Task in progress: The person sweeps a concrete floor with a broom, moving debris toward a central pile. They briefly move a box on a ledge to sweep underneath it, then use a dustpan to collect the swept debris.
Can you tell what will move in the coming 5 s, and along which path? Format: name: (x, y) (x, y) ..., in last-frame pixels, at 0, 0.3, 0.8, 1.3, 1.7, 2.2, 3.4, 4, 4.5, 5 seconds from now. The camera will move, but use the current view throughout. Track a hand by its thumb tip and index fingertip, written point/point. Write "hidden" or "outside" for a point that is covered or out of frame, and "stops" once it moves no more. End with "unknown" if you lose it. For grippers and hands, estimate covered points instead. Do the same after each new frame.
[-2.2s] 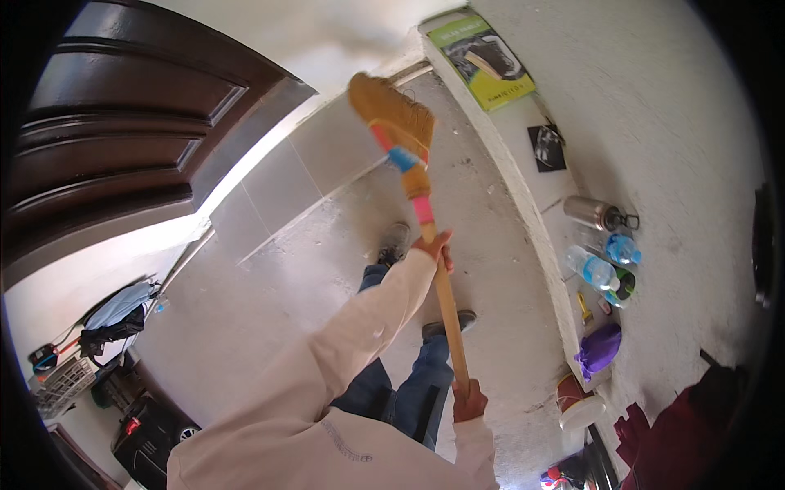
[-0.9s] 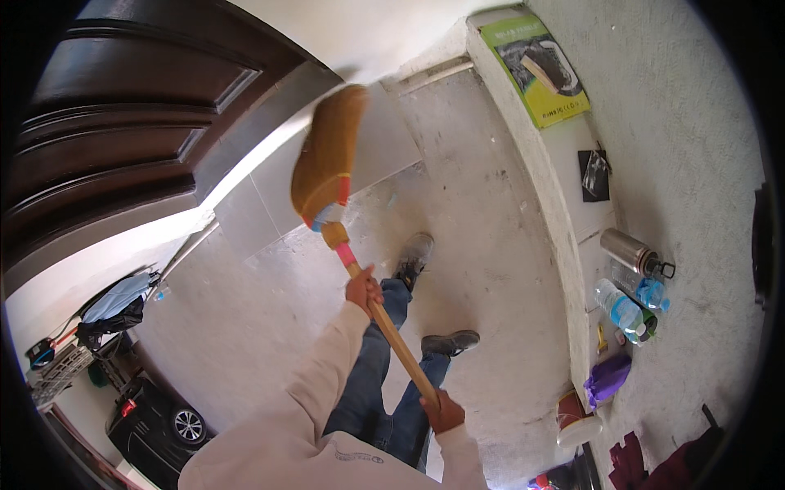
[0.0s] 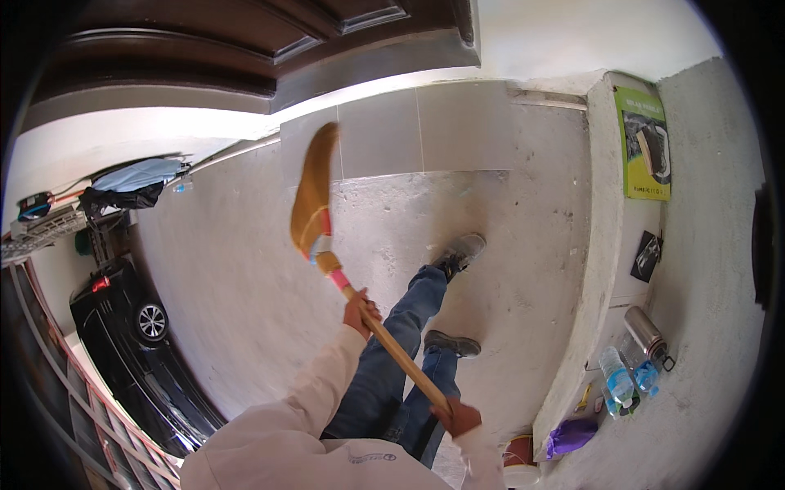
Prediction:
straw broom with wooden handle: (340, 279) (297, 227) (479, 222) (499, 202) (500, 272) (494, 320) (472, 339) (488, 325) (516, 299) (546, 173)
left hand: (364, 289)/(364, 299) (310, 234)/(318, 240) (484, 266)/(475, 269) (494, 245)/(484, 243) (488, 343)/(476, 325) (498, 346)/(487, 336) (517, 99)/(517, 95) (529, 151)/(529, 143) (432, 171)/(424, 173) (379, 194)/(372, 200)
right hand: (429, 411)/(446, 406) (375, 309)/(391, 306) (457, 382)/(460, 384) (455, 349)/(451, 356) (409, 431)/(416, 424) (391, 434)/(393, 440) (449, 351)/(453, 362) (467, 338)/(459, 352) (499, 330)/(496, 336) (546, 226)/(554, 220)

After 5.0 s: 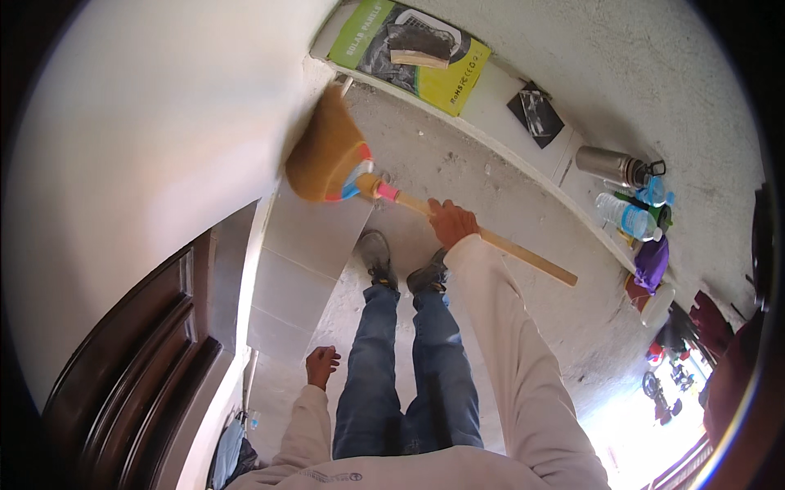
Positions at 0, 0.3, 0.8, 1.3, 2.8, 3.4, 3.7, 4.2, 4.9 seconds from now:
straw broom with wooden handle: (388, 191) (435, 239) (398, 183) (459, 270) (354, 241) (419, 228) (446, 260) (415, 191) (458, 210)
left hand: (332, 348)/(334, 352) (338, 351)/(341, 355) (337, 350)/(339, 353) (337, 348)/(339, 351) (366, 226)/(367, 237) (443, 245)/(440, 250) (484, 288)/(469, 288) (453, 224)/(436, 223) (500, 226)/(485, 227)
right hand: (436, 224)/(437, 209) (469, 276)/(473, 261) (440, 218)/(442, 203) (490, 310)/(494, 295) (449, 418)/(443, 407) (492, 366)/(496, 347) (534, 398)/(540, 387) (513, 345)/(515, 363) (579, 310)/(585, 323)

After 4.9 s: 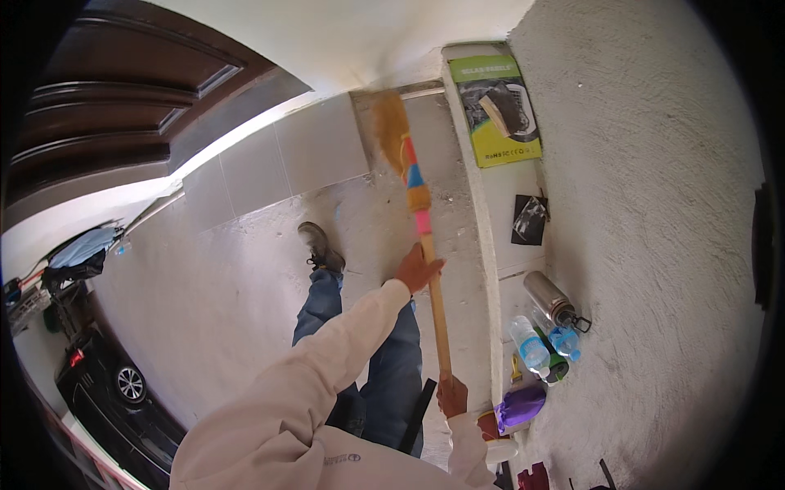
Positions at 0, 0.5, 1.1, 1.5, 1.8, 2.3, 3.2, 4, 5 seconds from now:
straw broom with wooden handle: (423, 223) (400, 221) (412, 164) (410, 248) (416, 201) (384, 254) (396, 200) (382, 168) (345, 309)
left hand: (439, 259)/(428, 252) (420, 246)/(415, 252) (428, 202)/(418, 205) (428, 279)/(420, 279) (429, 241)/(423, 240) (388, 286)/(387, 293) (382, 202)/(383, 221) (372, 181)/(371, 195) (343, 322)/(335, 320)
right hand: (442, 371)/(438, 388) (431, 350)/(430, 374) (422, 323)/(417, 340) (432, 386)/(428, 404) (427, 370)/(420, 384) (367, 400)/(368, 414) (348, 314)/(360, 298) (344, 305)/(363, 282) (286, 371)/(275, 362)

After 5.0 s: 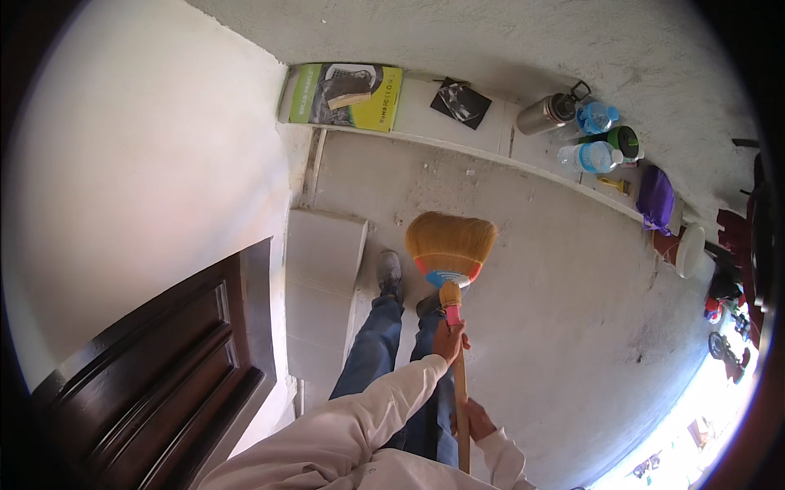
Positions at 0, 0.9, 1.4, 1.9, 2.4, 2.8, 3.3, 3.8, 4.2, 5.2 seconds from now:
straw broom with wooden handle: (453, 315) (448, 351) (422, 359) (426, 354) (427, 356) (412, 336) (367, 225) (410, 313) (443, 387) (468, 367)
green and yellow solar panel box: (345, 96) (345, 96) (345, 96) (345, 96) (345, 96) (345, 96) (362, 100) (417, 164) (407, 183) (421, 188)
wide scraper with wooden grip: (348, 91) (348, 91) (353, 84) (353, 87) (344, 74) (261, 209) (273, 331) (299, 299) (322, 271) (398, 186)
left hand: (464, 324)/(460, 328) (349, 120)/(342, 98) (341, 104)/(341, 86) (342, 100)/(338, 68) (331, 83)/(329, 76) (247, 229)/(248, 230) (259, 344)/(260, 344) (282, 313)/(286, 313) (305, 278)/(310, 278) (399, 190)/(380, 187)
right hand: (463, 400)/(453, 403) (437, 409)/(435, 421) (417, 414)/(422, 420) (424, 407)/(431, 409) (426, 411)/(434, 415) (429, 400)/(445, 394) (398, 293)/(404, 314) (435, 380)/(445, 384) (444, 444)/(443, 457) (457, 410)/(453, 419)

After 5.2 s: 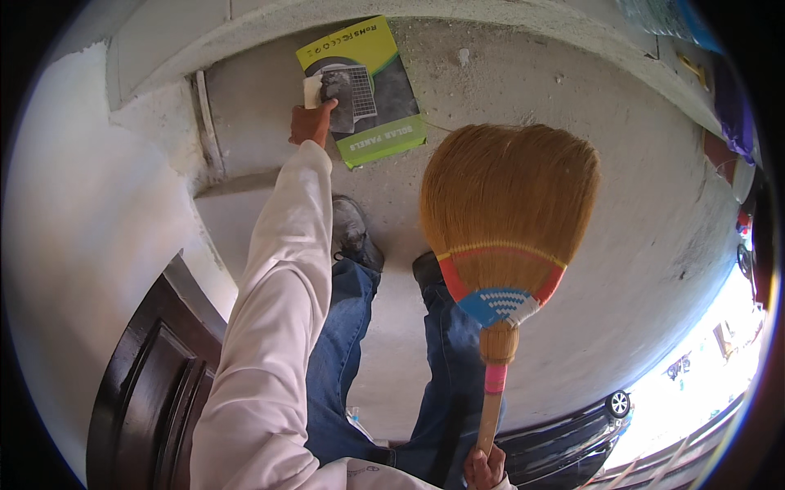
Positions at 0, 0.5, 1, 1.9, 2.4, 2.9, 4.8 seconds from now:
straw broom with wooden handle: (495, 377) (523, 254) (492, 224) (222, 284) (357, 326) (255, 292) (346, 337)
green and yellow solar panel box: (363, 92) (369, 93) (360, 101) (199, 339) (197, 334) (182, 342) (155, 23)
wide scraper with wooden grip: (331, 100) (341, 109) (333, 107) (195, 362) (190, 358) (176, 369) (137, 42)
left hand: (336, 105)/(308, 110) (339, 105)/(333, 110) (341, 115)/(329, 112) (213, 359)/(205, 346) (206, 352)/(200, 339) (194, 363)/(184, 344) (325, 374)/(318, 369)
right hand: (480, 452)/(475, 460) (511, 356)/(505, 375) (496, 333)/(491, 354) (341, 405)/(376, 373) (410, 433)/(432, 438) (352, 414)/(384, 396) (416, 433)/(426, 433)

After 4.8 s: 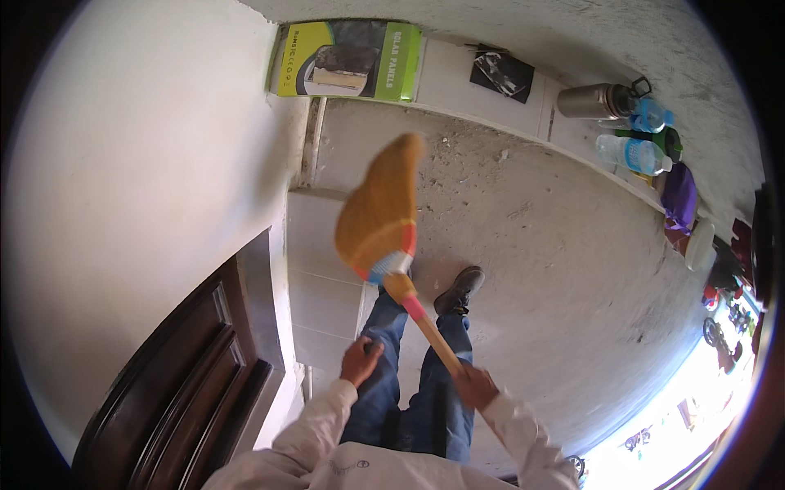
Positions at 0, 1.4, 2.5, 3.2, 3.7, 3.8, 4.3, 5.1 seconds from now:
straw broom with wooden handle: (413, 307) (436, 238) (471, 298) (446, 327) (509, 274) (528, 280) (524, 316) (540, 316)
left hand: (377, 342)/(367, 341) (353, 360)/(353, 360) (365, 376)/(364, 373) (359, 374)/(359, 373) (416, 366)/(413, 362) (431, 364)/(427, 359) (422, 376)/(418, 374) (432, 382)/(429, 380)
right hand: (452, 376)/(455, 380) (452, 331)/(452, 302) (466, 364)/(471, 343) (470, 421)/(473, 396) (510, 343)/(510, 317) (521, 353)/(522, 327) (524, 405)/(528, 375) (535, 401)/(540, 374)

